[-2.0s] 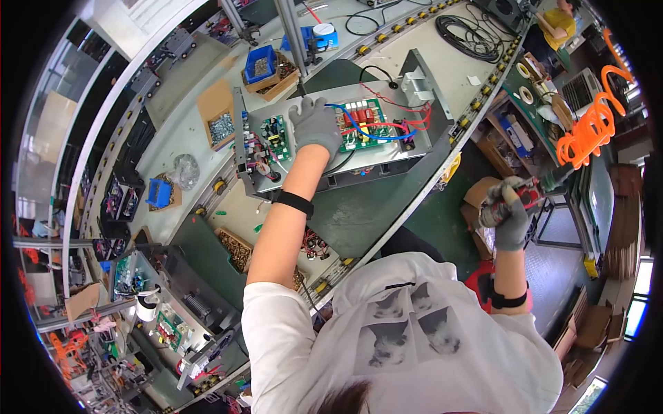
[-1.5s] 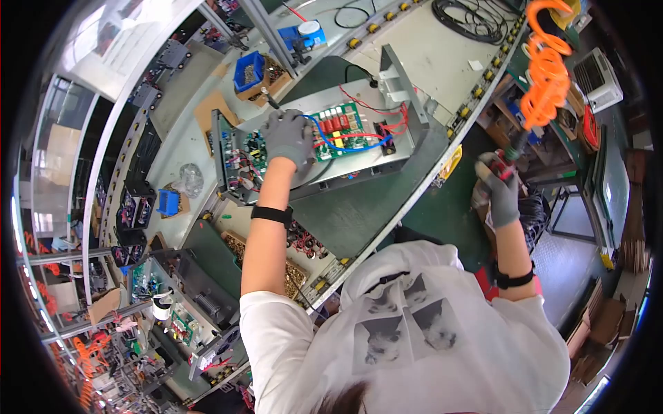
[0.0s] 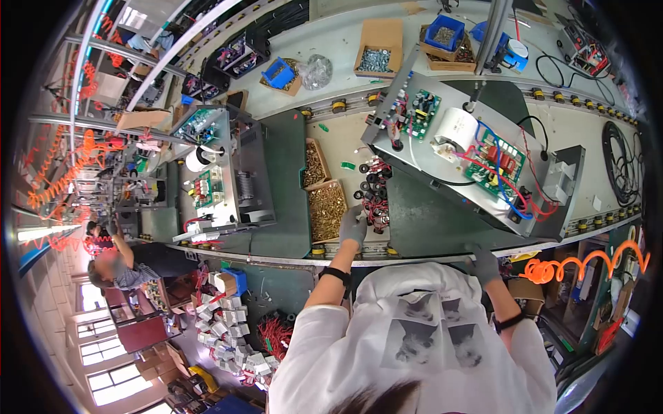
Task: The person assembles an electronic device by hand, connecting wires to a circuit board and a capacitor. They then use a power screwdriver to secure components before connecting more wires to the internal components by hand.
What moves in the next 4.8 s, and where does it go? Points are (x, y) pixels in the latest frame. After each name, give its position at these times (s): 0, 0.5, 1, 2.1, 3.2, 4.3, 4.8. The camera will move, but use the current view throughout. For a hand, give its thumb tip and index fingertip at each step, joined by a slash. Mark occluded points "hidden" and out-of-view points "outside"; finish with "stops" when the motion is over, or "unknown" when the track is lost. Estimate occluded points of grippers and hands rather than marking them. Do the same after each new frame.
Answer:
twisted red-black wire with white connectors: hidden hidden hidden (361, 242) (475, 204) (486, 199) (500, 184)
black ring coil with twisted red lead: hidden hidden hidden (353, 233) (449, 193) (441, 196) (441, 196)
left hand: (362, 218)/(360, 207) (355, 184)/(356, 177) (356, 160)/(356, 150) (326, 235)/(339, 235) (452, 212)/(446, 185) (436, 218)/(433, 205) (448, 156)/(450, 136)
right hand: (466, 261)/(470, 244) (441, 250)/(460, 221) (462, 247)/(485, 219) (372, 230)/(367, 218) (499, 228)/(493, 221) (445, 222)/(448, 215) (463, 121)/(469, 117)

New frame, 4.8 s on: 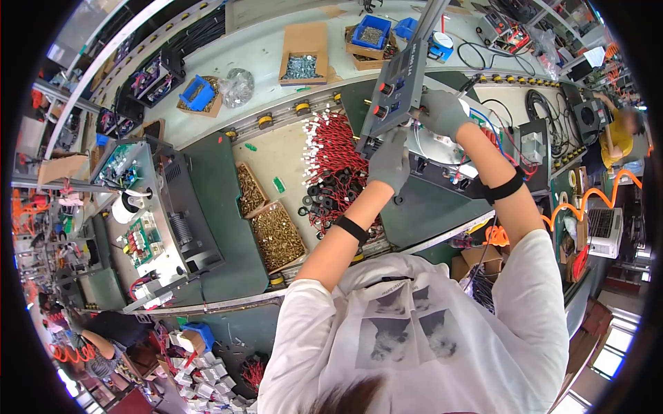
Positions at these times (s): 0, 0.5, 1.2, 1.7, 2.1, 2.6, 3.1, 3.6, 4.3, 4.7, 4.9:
twisted red-black wire with white connectors: (461, 166) (459, 166) (461, 168) (459, 174) (460, 179) (456, 178) (449, 144) (474, 150) (471, 152) (460, 130) (456, 129)
left hand: (406, 149)/(404, 130) (410, 158)/(406, 129) (446, 182)/(446, 145) (444, 180)/(448, 146) (441, 180)/(447, 148) (441, 178)/(450, 146) (449, 212)/(452, 197) (452, 207)/(451, 199) (466, 202)/(463, 195) (467, 173)/(467, 163) (461, 180)/(466, 166)
right hand: (417, 113)/(420, 108) (422, 115)/(426, 109) (423, 114)/(422, 111) (420, 116)/(419, 110) (422, 118)/(421, 112) (416, 117)/(416, 110) (483, 190)/(476, 191) (487, 188)/(498, 172) (477, 208)/(477, 198) (493, 170)/(496, 163) (493, 164)/(493, 156)

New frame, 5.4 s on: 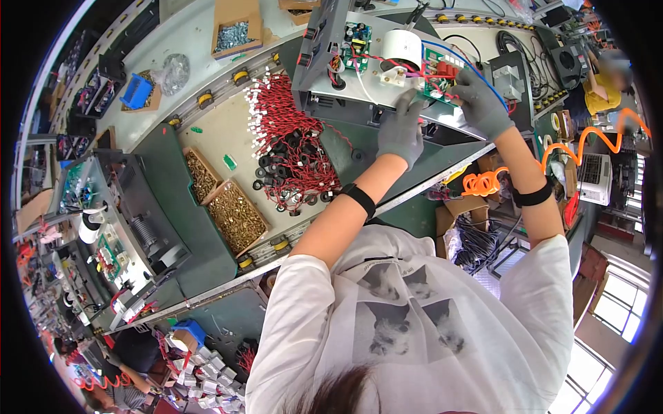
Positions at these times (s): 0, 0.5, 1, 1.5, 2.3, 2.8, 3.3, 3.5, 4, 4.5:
red pneumatic screwdriver: hidden hidden hidden (438, 193) (566, 78) (503, 40) (502, 42) (500, 44) (494, 27) (486, 25)
left hand: (416, 130)/(419, 105) (409, 132)/(421, 104) (385, 150)/(388, 128) (361, 170)/(358, 158) (372, 165)/(374, 142) unknown
right hand: (457, 101)/(453, 92) (464, 96)/(461, 92) (447, 166)/(450, 149) (427, 194)/(435, 190) (562, 63)/(568, 53) (489, 26)/(497, 20) (491, 28)/(496, 24) (486, 30)/(491, 25) (475, 31)/(480, 21) (469, 18)/(476, 12)

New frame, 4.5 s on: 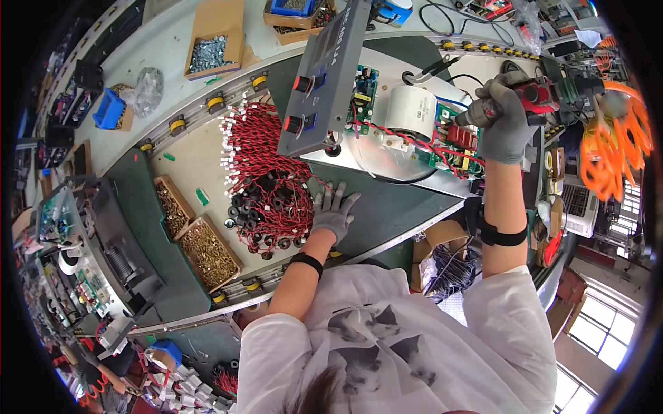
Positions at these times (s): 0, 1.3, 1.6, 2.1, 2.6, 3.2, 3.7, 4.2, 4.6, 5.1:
red pneumatic screwdriver: (515, 101) (546, 140) (538, 140) (492, 276) (486, 134) (486, 170) (470, 273) (497, 255) (441, 219) (446, 208)
open metal chassis with circuit boards: (402, 129) (403, 130) (392, 127) (377, 131) (426, 150) (411, 140) stops
black ring coil with twisted red lead: hidden (305, 180) (313, 156) (318, 65) (346, 316) (243, 200) (116, 105) (352, 153) (436, 184) (422, 189)
right hand: (496, 88)/(505, 79) (544, 148)/(538, 111) (535, 153)/(526, 119) (484, 295)/(473, 258) (482, 130)/(475, 122) (481, 166)/(476, 160) (463, 276)/(472, 244) (484, 252)/(492, 240) (434, 210)/(440, 207) (436, 203)/(444, 193)

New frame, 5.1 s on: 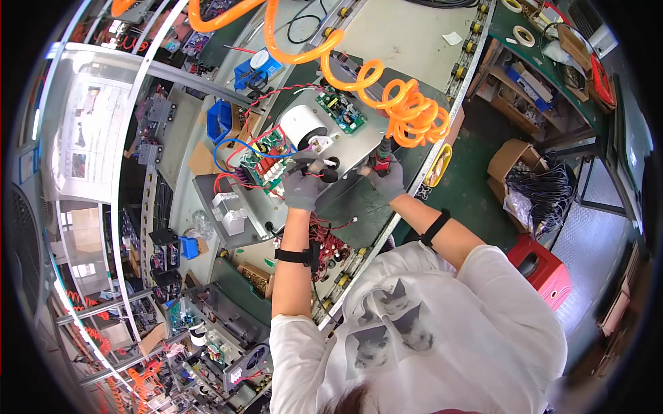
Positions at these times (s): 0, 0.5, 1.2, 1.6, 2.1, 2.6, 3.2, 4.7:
red pneumatic screwdriver: (381, 164) (373, 164) (366, 175) (369, 171) (371, 167) (369, 169) (426, 169) (427, 190)
black ring coil with twisted red lead: (328, 175) (318, 170) (338, 170) (333, 170) (331, 172) (326, 178) (345, 175) (341, 184)
left hand: (320, 163)/(313, 154) (304, 161)/(300, 156) (328, 160)/(319, 156) (320, 160)/(315, 158) (315, 165)/(310, 163) (316, 160)/(311, 155) (334, 164)/(323, 163) (335, 168)/(330, 160)
right hand: (360, 171)/(371, 154) (350, 168)/(366, 150) (344, 187)/(358, 170) (345, 177)/(363, 162) (348, 173)/(365, 158) (346, 175)/(364, 159) (407, 168)/(416, 164) (409, 195)/(417, 185)

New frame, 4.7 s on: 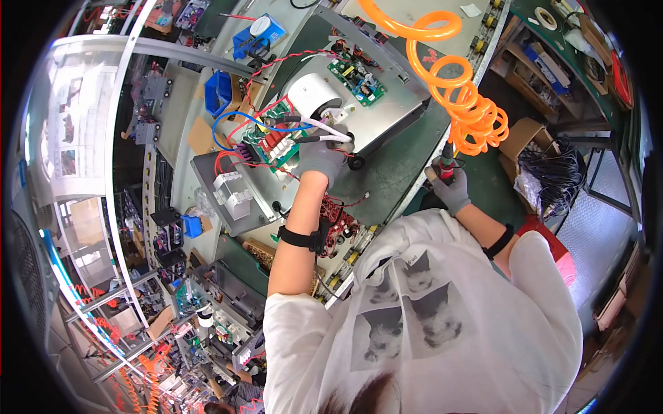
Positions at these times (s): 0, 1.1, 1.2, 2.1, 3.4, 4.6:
black ring coil with twisted red lead: (355, 161) (363, 149) (363, 150) (366, 149) (351, 135) (367, 143)
left hand: (350, 144)/(343, 134) (347, 138)/(335, 136) (349, 140)/(337, 136) (352, 140)/(341, 135) (345, 139)/(340, 137) (352, 131)/(345, 129)
right hand: (427, 174)/(435, 163) (426, 173)/(434, 161) (429, 172)/(438, 161) (431, 165)/(439, 156) (425, 170)/(432, 159) (444, 182)/(448, 169)

